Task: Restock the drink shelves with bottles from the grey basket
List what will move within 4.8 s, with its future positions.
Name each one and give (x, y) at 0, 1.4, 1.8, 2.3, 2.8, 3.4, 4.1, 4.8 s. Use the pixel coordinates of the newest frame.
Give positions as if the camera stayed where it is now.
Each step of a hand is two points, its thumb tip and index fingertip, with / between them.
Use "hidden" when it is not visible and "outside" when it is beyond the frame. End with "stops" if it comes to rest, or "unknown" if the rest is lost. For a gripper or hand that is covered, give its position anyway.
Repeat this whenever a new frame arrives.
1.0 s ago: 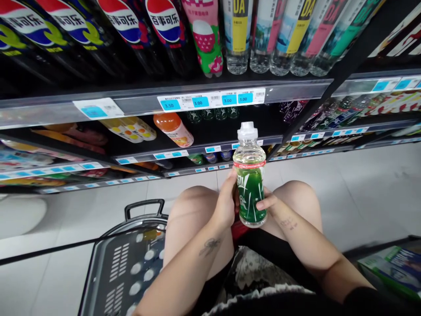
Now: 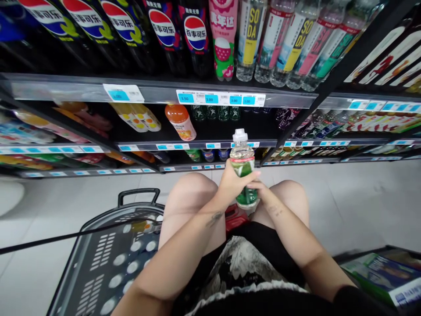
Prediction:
clear drink bottle with green label and white cap: (244, 173) (251, 179) (262, 183) (267, 190) (263, 187) (263, 187) (257, 184) (240, 123)
left hand: (259, 172)/(244, 160) (259, 191)/(245, 158) (269, 197)/(259, 163) (275, 207)/(263, 176) (271, 205)/(257, 178) (270, 204)/(257, 179) (262, 198)/(253, 178) (245, 130)/(238, 115)
right hand: (244, 185)/(236, 184) (258, 179)/(246, 196) unknown

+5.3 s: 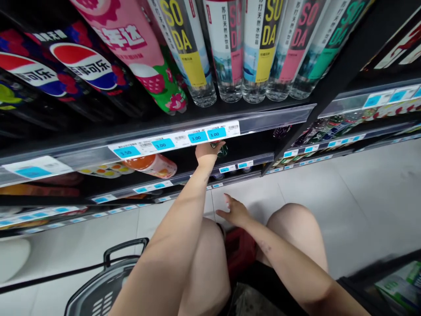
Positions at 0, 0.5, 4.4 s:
left hand: (223, 144)/(213, 143) (220, 149)/(214, 151) outside
right hand: (216, 213)/(223, 194) (212, 216)/(219, 198) (237, 238)/(239, 221)

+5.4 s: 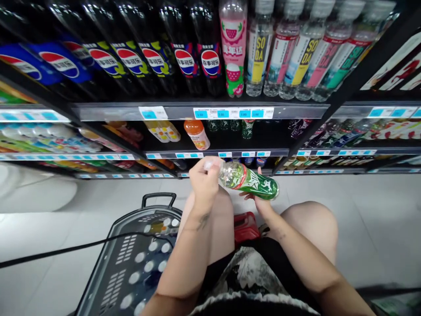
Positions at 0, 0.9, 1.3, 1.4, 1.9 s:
clear drink bottle with green label and white cap: (247, 180) (266, 213) (264, 217) (259, 212) (250, 201)
left hand: (219, 162)/(223, 166) (239, 164)/(258, 177) (247, 164)/(269, 185) (249, 166)/(263, 182) (238, 163)/(251, 174)

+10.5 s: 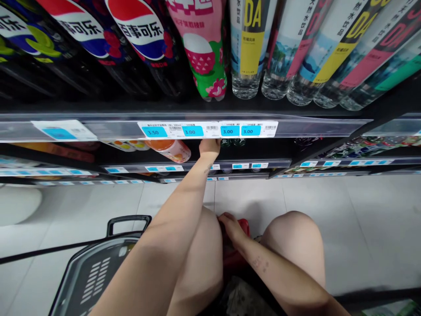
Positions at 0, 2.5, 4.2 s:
clear drink bottle with green label and white cap: (218, 142) (225, 136) (225, 136)

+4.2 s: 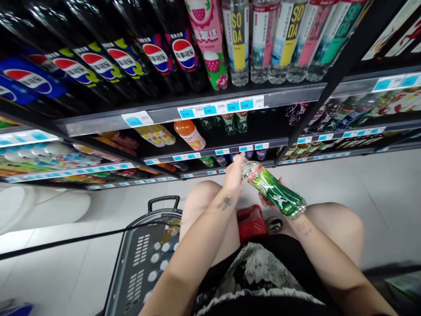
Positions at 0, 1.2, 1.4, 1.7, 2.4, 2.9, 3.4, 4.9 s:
clear drink bottle with green label and white cap: (272, 189) (246, 184) (248, 186) (266, 203) (250, 182) stops
left hand: (247, 152)/(247, 163) (227, 143)/(255, 156) (235, 149)/(256, 155) (262, 199)/(279, 170) (258, 174)/(255, 152) (259, 175)/(258, 150) (257, 175)/(257, 149) (258, 171)/(256, 155)
right hand: (279, 178)/(257, 194) (254, 183)/(237, 190) (263, 181)/(239, 195) (268, 206)/(255, 220) (243, 195)/(245, 189) (243, 192)/(247, 188) stops

